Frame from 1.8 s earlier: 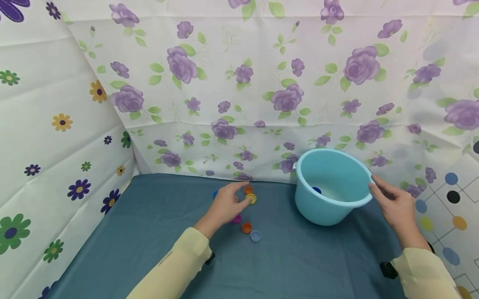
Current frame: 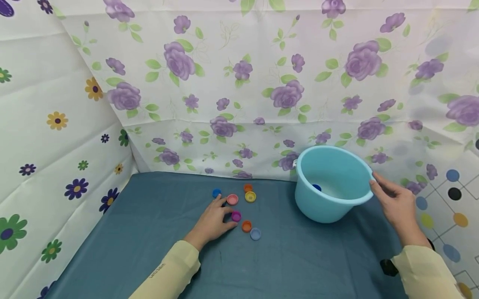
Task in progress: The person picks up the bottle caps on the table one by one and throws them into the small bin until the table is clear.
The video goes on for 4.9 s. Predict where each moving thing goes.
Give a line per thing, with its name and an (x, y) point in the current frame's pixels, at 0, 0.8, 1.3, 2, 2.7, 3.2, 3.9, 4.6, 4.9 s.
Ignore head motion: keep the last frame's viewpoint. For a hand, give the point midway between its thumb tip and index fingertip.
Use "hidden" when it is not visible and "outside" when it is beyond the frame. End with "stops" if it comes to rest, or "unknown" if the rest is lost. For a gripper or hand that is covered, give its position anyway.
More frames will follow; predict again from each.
magenta bottle cap: (236, 217) (234, 216) (230, 211) (224, 196) (232, 186) (245, 177) (284, 163) (311, 162) (323, 166)
left hand: (233, 216) (232, 215) (228, 210) (223, 196) (232, 186) (245, 179) (282, 165) (308, 164) (320, 167)

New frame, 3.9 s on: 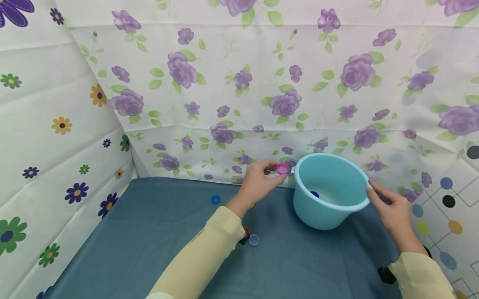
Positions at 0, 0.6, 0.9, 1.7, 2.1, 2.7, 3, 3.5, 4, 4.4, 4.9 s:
magenta bottle cap: (282, 169) (309, 168) (321, 172) (333, 181) hidden hidden hidden (314, 191) stops
left hand: (280, 170) (305, 170) (317, 173) (330, 183) (328, 182) (326, 182) (317, 175) (282, 167) (244, 176) (238, 196) (244, 221)

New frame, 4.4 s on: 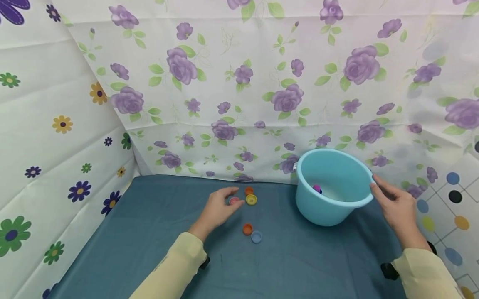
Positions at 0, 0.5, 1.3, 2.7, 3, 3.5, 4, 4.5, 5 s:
orange bottle cap: (247, 229) (247, 229) (247, 228) (242, 218) (238, 208) (233, 191) (236, 180) (250, 171) (274, 166)
left hand: (240, 193) (246, 218) (248, 227) (241, 217) (237, 207) (232, 191) (236, 182) (249, 173) (273, 167)

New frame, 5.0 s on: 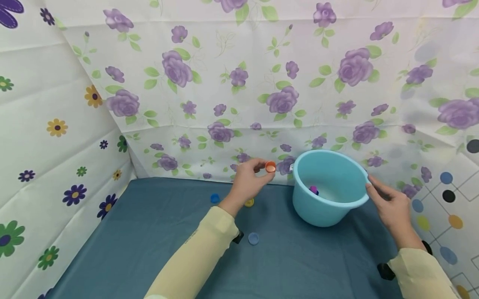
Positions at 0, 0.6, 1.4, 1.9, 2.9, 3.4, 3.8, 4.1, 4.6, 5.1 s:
orange bottle cap: (270, 167) (300, 164) (325, 173) (325, 177) hidden hidden hidden hidden hidden hidden
left hand: (269, 169) (298, 166) (322, 175) (322, 179) (296, 174) (260, 184) (240, 197) (233, 204) (243, 219) unknown

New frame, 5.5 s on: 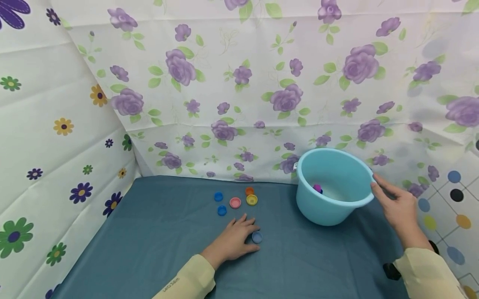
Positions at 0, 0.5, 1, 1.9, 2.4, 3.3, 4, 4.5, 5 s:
pale blue bottle cap: (257, 238) (256, 237) (251, 232) (235, 197) (241, 182) (275, 168) (309, 163) (331, 169) (339, 176)
left hand: (257, 236) (255, 236) (249, 229) (235, 196) (240, 182) (272, 168) (306, 164) (328, 171) (335, 177)

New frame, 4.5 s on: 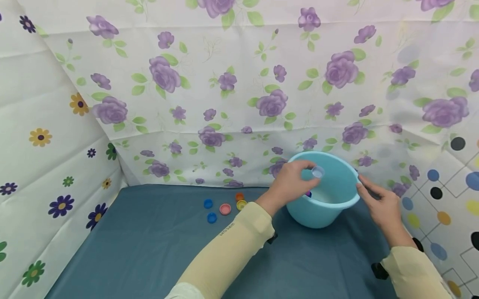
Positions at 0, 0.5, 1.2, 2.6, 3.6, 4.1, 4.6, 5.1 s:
pale blue bottle cap: (317, 172) (325, 178) hidden hidden hidden hidden hidden hidden
left hand: (314, 173) (321, 180) (318, 182) (254, 175) (205, 191) (205, 198) (207, 201) (207, 201)

